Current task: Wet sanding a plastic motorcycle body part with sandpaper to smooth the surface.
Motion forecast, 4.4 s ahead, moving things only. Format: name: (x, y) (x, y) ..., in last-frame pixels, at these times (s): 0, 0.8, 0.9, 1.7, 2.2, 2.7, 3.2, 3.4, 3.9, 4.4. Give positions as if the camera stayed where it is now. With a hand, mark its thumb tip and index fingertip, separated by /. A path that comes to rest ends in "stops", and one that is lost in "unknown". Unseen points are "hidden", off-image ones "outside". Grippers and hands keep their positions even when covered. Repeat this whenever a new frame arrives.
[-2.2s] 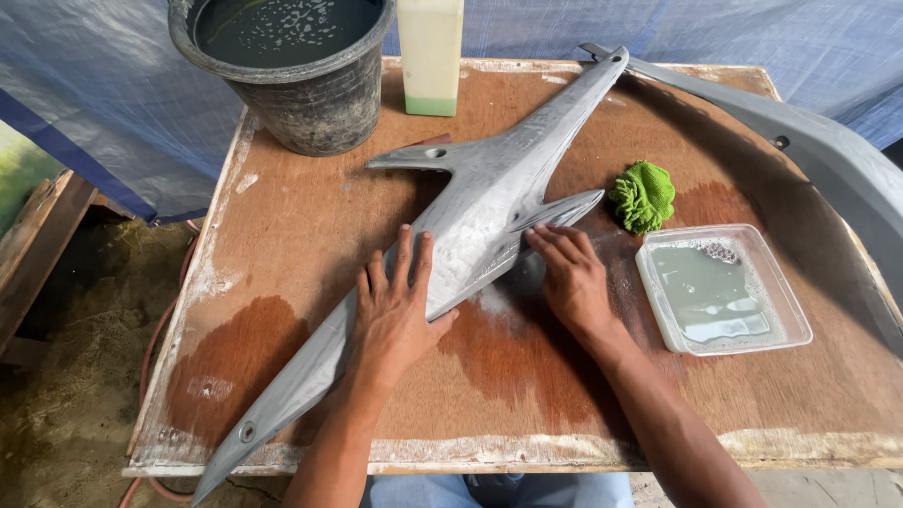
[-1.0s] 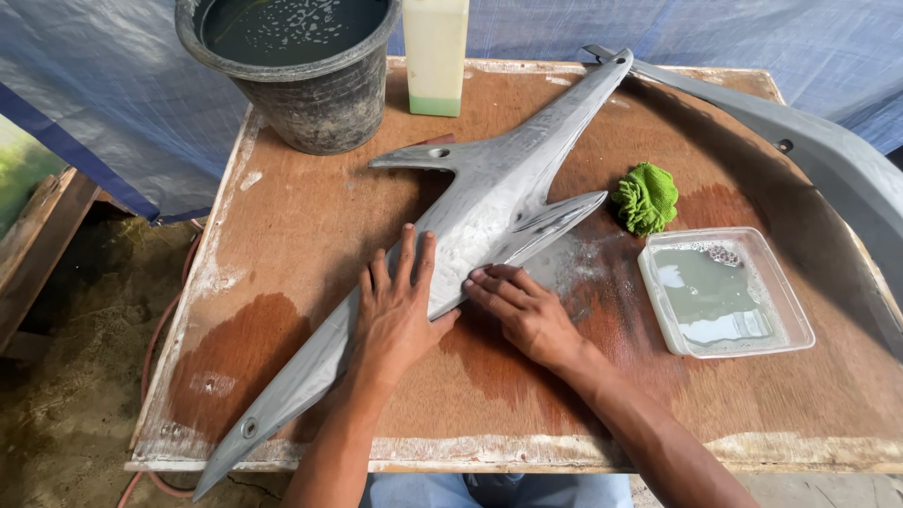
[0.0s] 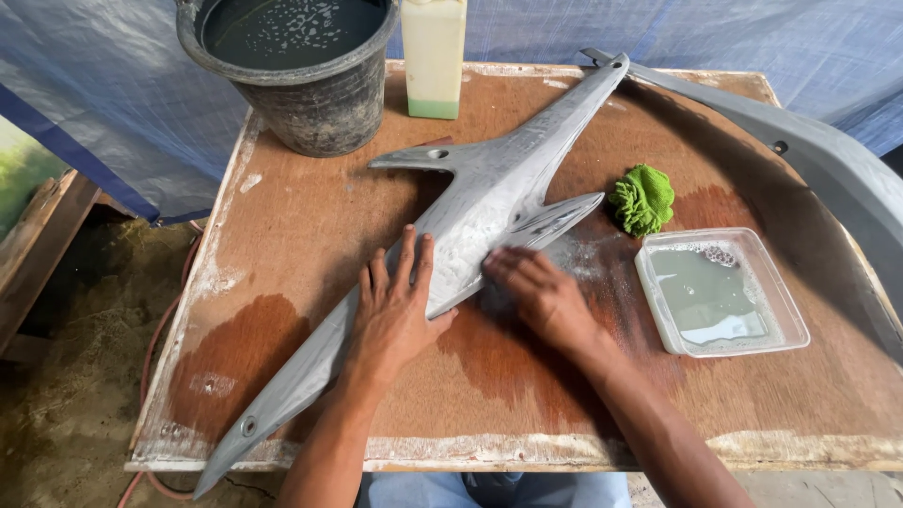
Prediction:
small piece of sandpaper: hidden (662, 268) (660, 268) hidden hidden hidden hidden hidden hidden (537, 228)
right hand: (506, 279)/(482, 266) (672, 289)/(656, 274) (670, 284)/(655, 270) (698, 256)/(681, 236) (673, 249)/(660, 231) (493, 276)/(471, 264) (497, 282)/(475, 270) (520, 272)/(494, 260) (528, 267)/(504, 253) (543, 251)/(522, 237)

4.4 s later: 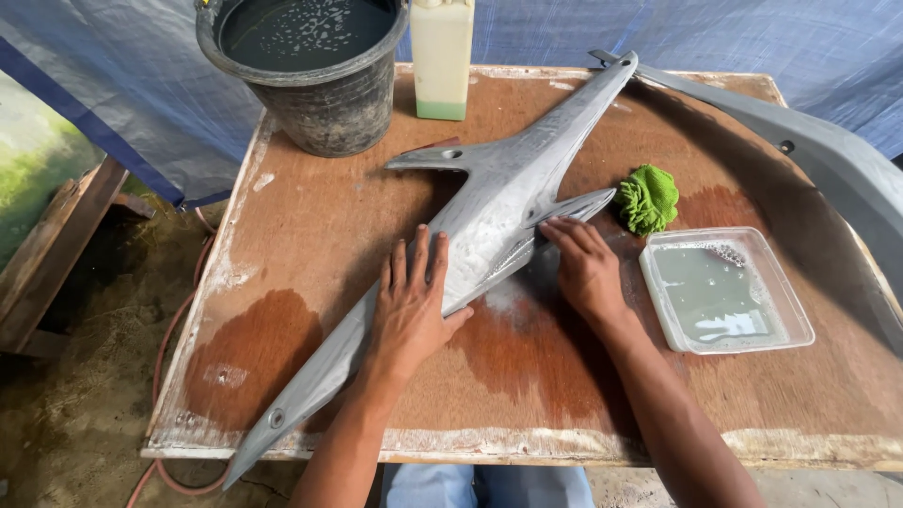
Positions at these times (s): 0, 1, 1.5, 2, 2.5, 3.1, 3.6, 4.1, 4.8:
small piece of sandpaper: (550, 226) (522, 249) (503, 267) (488, 269) (502, 261) (566, 227) (548, 236) (533, 247) (537, 241)
left hand: (465, 315)/(440, 239) (449, 315)/(439, 235) (445, 311)/(438, 228) (450, 305)/(440, 225) (472, 306)/(443, 226) (472, 310)/(446, 225) (457, 312)/(444, 223) (462, 311)/(445, 225) (455, 314)/(443, 223)
right hand: (556, 249)/(535, 235) (538, 269)/(509, 252) (530, 286)/(502, 266) (513, 293)/(486, 271) (520, 281)/(493, 262) (569, 256)/(548, 227) (553, 265)/(533, 235) (541, 274)/(521, 247) (542, 270)/(522, 245)

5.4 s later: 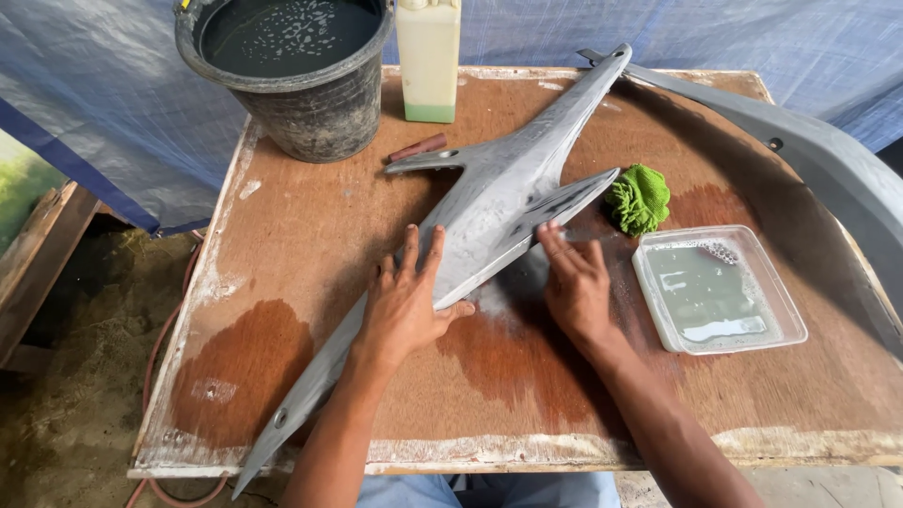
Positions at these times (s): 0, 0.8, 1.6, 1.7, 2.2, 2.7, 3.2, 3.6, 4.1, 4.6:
small piece of sandpaper: (552, 231) (538, 237) (496, 269) (528, 243) (546, 229) (545, 230) (554, 227) (544, 235) (550, 235) (564, 225)
left hand: (448, 316)/(439, 225) (471, 312)/(438, 229) (470, 311)/(436, 229) (468, 312)/(436, 229) (468, 314)/(436, 229) (465, 314)/(436, 228) (457, 315)/(437, 225) (473, 312)/(437, 228) stops
right hand: (555, 261)/(534, 232) (544, 265)/(519, 242) (514, 293)/(486, 272) (538, 274)/(513, 247) (547, 260)/(521, 232) (545, 260)/(520, 233) (556, 257)/(536, 229) (538, 269)/(516, 242) (553, 270)/(529, 237) (567, 259)/(545, 227)

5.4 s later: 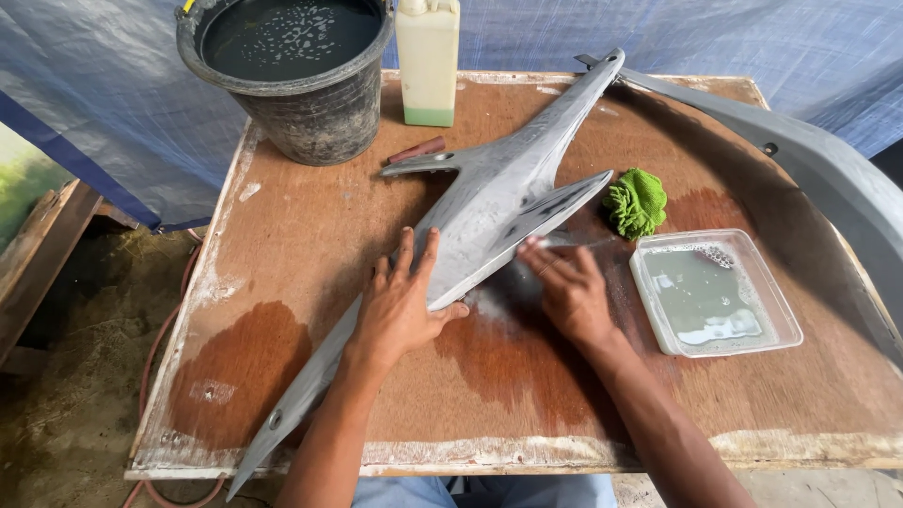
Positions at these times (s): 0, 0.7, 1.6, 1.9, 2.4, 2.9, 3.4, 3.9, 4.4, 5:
small piece of sandpaper: (535, 246) (533, 241) (539, 241) (545, 237) (555, 234) (553, 239) (527, 256) (512, 270) (513, 267) (541, 242)
left hand: (470, 311)/(433, 231) (461, 313)/(431, 228) (465, 315)/(433, 230) (458, 314)/(431, 230) (453, 314)/(432, 230) (448, 315)/(434, 228) (465, 312)/(433, 230) (469, 312)/(432, 228) (457, 317)/(434, 229) (470, 314)/(435, 232)
right hand: (542, 272)/(517, 249) (540, 266)/(521, 246) (541, 267)/(524, 246) (548, 267)/(532, 243) (556, 260)/(544, 235) (549, 268)/(539, 244) (528, 282)/(517, 260) (513, 292)/(501, 272) (519, 290)/(504, 271) (545, 268)/(526, 245)

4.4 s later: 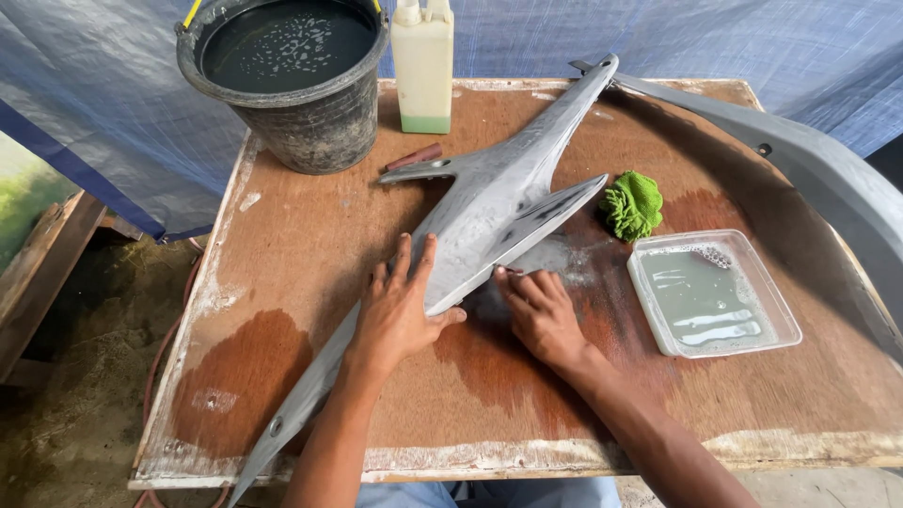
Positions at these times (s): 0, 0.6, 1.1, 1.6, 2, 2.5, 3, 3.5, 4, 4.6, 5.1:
small piece of sandpaper: (509, 271) (536, 246) (543, 236) (545, 233) (531, 247) (533, 242) (535, 240) (534, 246) (525, 254) (506, 268) (503, 269)
right hand: (515, 294)/(500, 276) (541, 272)/(521, 249) (548, 262)/(529, 240) (554, 260)/(534, 236) (538, 271)/(519, 250) (540, 270)/(518, 247) (546, 264)/(525, 242) (538, 269)/(521, 247) (535, 272)/(517, 255) (522, 285)/(502, 270) (520, 283)/(498, 269)

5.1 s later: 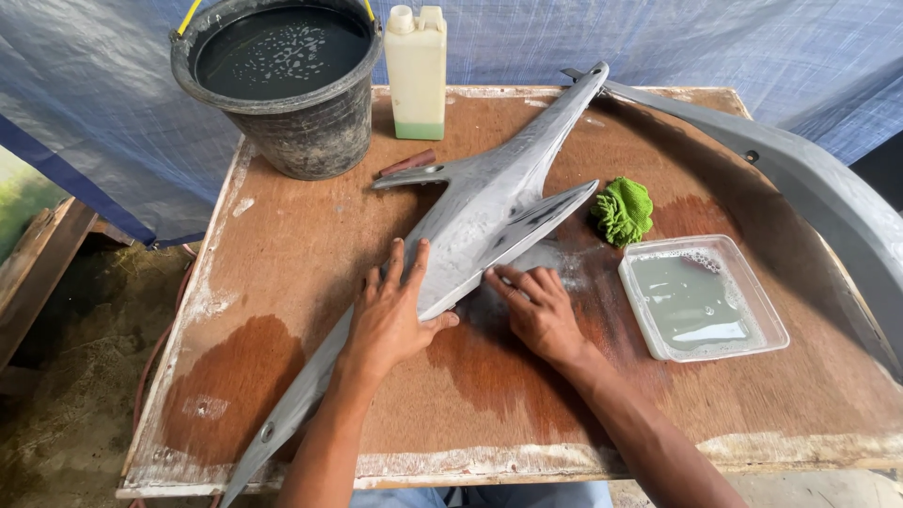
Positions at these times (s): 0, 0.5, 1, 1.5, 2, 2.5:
small piece of sandpaper: (494, 274) (500, 269) (516, 253) (511, 256) (529, 236) (534, 241)
right hand: (512, 287)/(489, 274) (512, 287)/(494, 270) (526, 273)/(504, 253) (524, 278)/(503, 256) (541, 262)/(520, 241) (539, 263)/(521, 243)

